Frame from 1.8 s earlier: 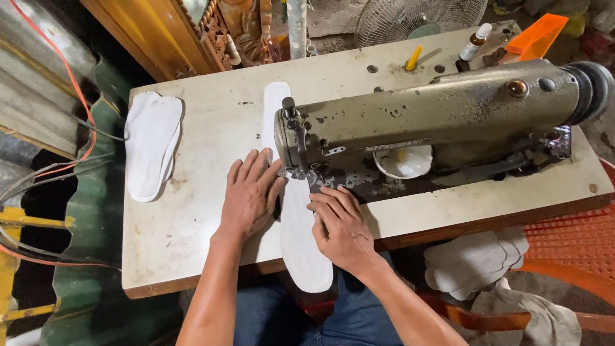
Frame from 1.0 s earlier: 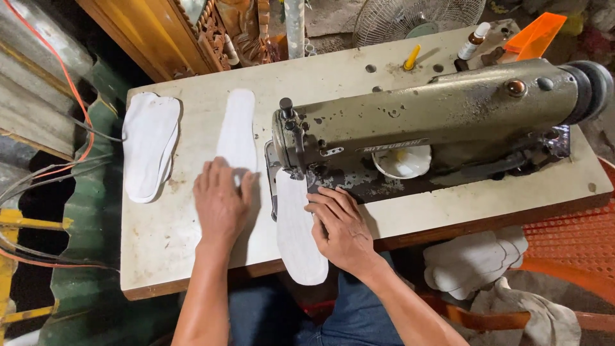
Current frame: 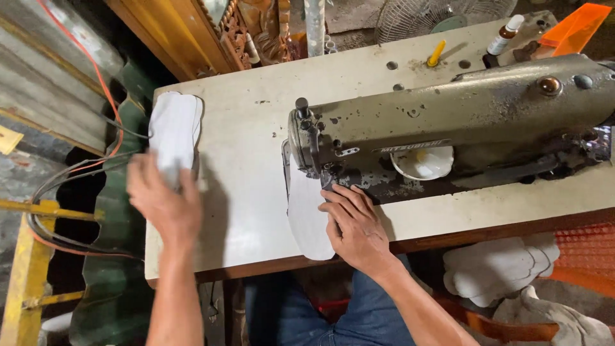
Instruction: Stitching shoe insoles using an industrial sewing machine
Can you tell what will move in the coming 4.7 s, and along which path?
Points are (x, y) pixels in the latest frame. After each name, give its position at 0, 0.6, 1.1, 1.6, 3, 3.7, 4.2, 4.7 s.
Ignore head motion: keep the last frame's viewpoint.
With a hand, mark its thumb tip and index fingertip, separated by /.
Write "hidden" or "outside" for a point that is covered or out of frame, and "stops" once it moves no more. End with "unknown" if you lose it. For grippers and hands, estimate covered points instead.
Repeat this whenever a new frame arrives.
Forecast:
white fabric insole: (307, 204) (308, 196) (305, 184) (303, 178) (294, 149) (277, 157) (268, 190) (279, 206)
left hand: (185, 169)/(155, 151) (308, 216)/(303, 195) (310, 216)/(304, 193) (308, 214)/(302, 190) (297, 175)/(295, 163) (292, 185)/(289, 167) (288, 210)/(287, 191) (285, 228)/(282, 209)
right hand: (332, 214)/(321, 210) (332, 213)/(322, 209) (332, 214)/(323, 209) (330, 213)/(326, 198) (327, 212)/(320, 194) stops

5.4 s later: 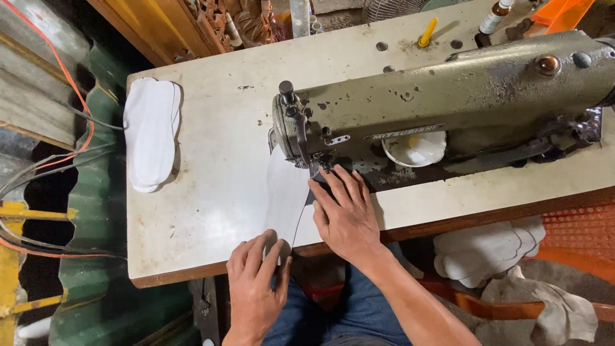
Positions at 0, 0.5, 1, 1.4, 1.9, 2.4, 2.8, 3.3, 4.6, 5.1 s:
white fabric insole: (285, 204) (286, 199) (292, 188) (292, 182) (292, 169) (286, 159) (282, 152) (278, 143) (258, 192) (302, 218)
left hand: (289, 259)/(281, 241) (291, 259)/(284, 242) (296, 250)/(295, 238) (298, 243)/(299, 230) (283, 225)/(294, 209) (306, 210)/(290, 185) (303, 202)/(289, 177) (301, 191)/(289, 164) (301, 209)/(282, 183) (305, 218)/(298, 200)

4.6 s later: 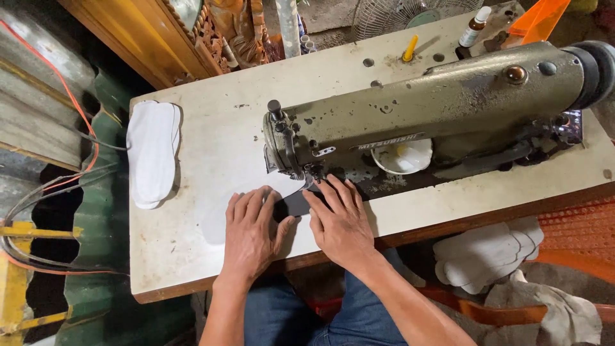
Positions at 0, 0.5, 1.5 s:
white fabric insole: (254, 204) (296, 227) (296, 204)
left hand: (295, 219)/(277, 194) (299, 227)/(292, 210) (296, 235)/(290, 209)

